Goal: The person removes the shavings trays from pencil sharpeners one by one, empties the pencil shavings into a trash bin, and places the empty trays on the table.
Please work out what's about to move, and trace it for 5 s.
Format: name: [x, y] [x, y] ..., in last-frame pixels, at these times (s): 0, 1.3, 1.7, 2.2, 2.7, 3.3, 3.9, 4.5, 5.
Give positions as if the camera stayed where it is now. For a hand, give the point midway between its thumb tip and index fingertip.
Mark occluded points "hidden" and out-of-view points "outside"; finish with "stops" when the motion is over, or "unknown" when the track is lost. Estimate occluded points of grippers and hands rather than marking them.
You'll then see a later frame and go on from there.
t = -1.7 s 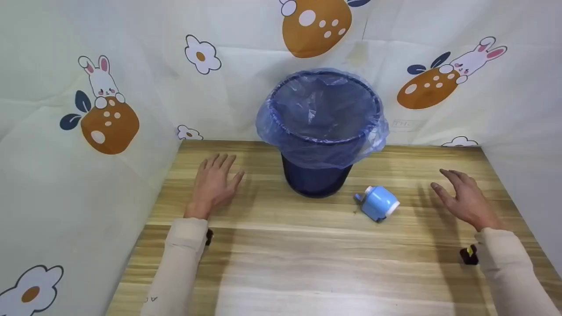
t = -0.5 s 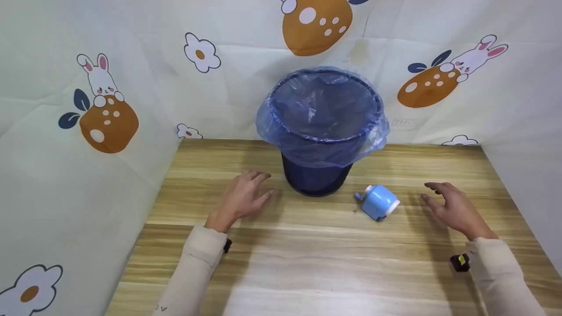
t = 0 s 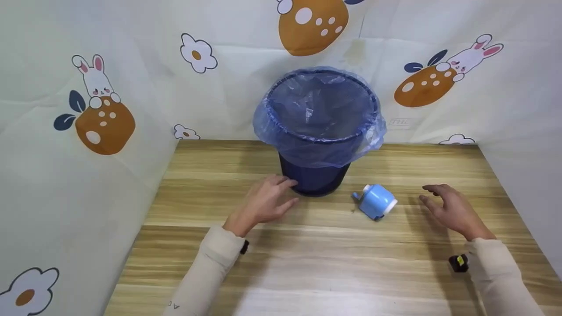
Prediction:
blue pencil sharpener: [377, 201] [377, 201] [377, 201] [377, 201] [381, 204] [379, 208] [376, 209] [366, 210] [352, 207]
left hand: [294, 194] [352, 201] [368, 206] [380, 208] [381, 210] [378, 210] [375, 212] [364, 213] [352, 212]
right hand: [419, 195] [421, 199] [422, 199] [425, 202] [427, 203] [425, 204] [420, 202] [417, 200] [412, 199]

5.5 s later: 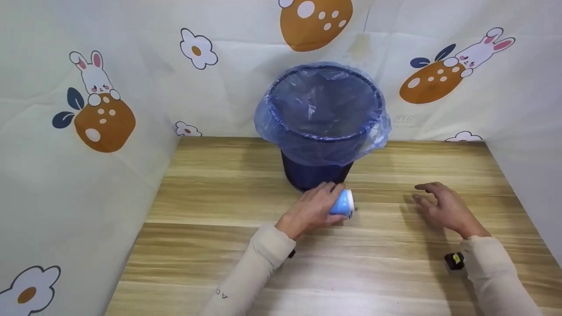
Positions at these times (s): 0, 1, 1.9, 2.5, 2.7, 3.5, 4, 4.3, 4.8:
blue pencil sharpener: [341, 203] [324, 201] [324, 201] [327, 201] stops
left hand: [342, 206] [325, 202] [326, 203] [328, 203] stops
right hand: [411, 195] [391, 188] [360, 198] [342, 204] [338, 206] [330, 209] stops

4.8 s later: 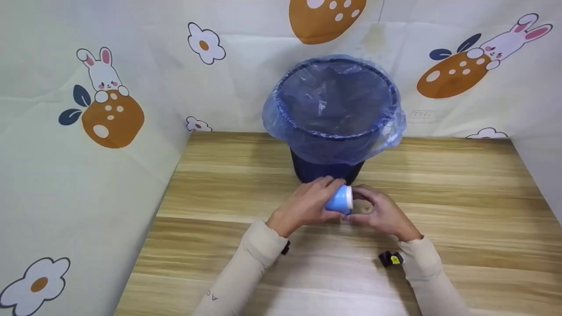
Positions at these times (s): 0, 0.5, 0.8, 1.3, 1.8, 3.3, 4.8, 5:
blue pencil sharpener: [339, 200] [339, 201] [339, 200] [339, 202] [340, 203] [330, 202] [281, 201] [280, 201]
left hand: [341, 203] [341, 203] [341, 203] [341, 204] [341, 205] [332, 204] [284, 203] [283, 203]

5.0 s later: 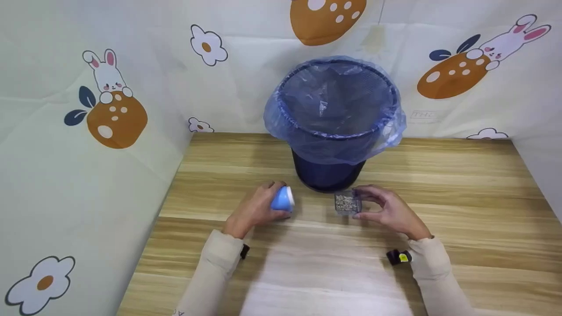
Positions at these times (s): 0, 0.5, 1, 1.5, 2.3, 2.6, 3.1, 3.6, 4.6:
clear plastic shavings tray: [348, 203] [348, 203] [348, 203] [349, 203] [351, 202] [353, 201] [355, 200] [359, 198] [374, 193]
left hand: [284, 203] [284, 204] [284, 204] [285, 191] [284, 140] [290, 129] [299, 128] [305, 133] [307, 132]
right hand: [351, 207] [351, 207] [351, 207] [352, 207] [355, 206] [355, 205] [358, 204] [362, 201] [378, 198]

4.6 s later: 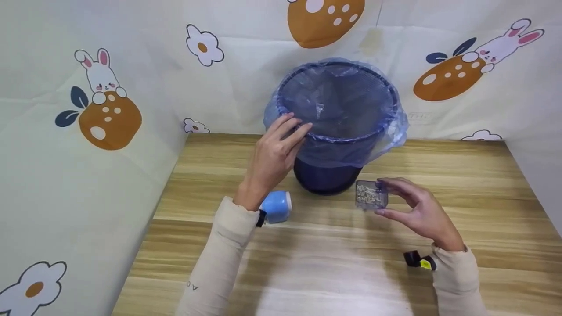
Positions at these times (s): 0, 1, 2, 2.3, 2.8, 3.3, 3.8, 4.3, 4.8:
clear plastic shavings tray: [371, 195] [382, 160] [363, 127] [361, 121] [351, 111] [346, 105] stops
right hand: [375, 200] [390, 166] [371, 130] [367, 124] [357, 116] [351, 110] [351, 109] stops

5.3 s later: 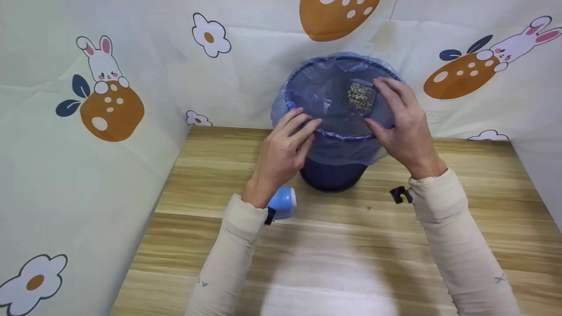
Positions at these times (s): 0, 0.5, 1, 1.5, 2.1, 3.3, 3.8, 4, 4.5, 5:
clear plastic shavings tray: [362, 97] [360, 96] [359, 95] [358, 95] [357, 95] [354, 97] [354, 97] [354, 97] [350, 98] [348, 99]

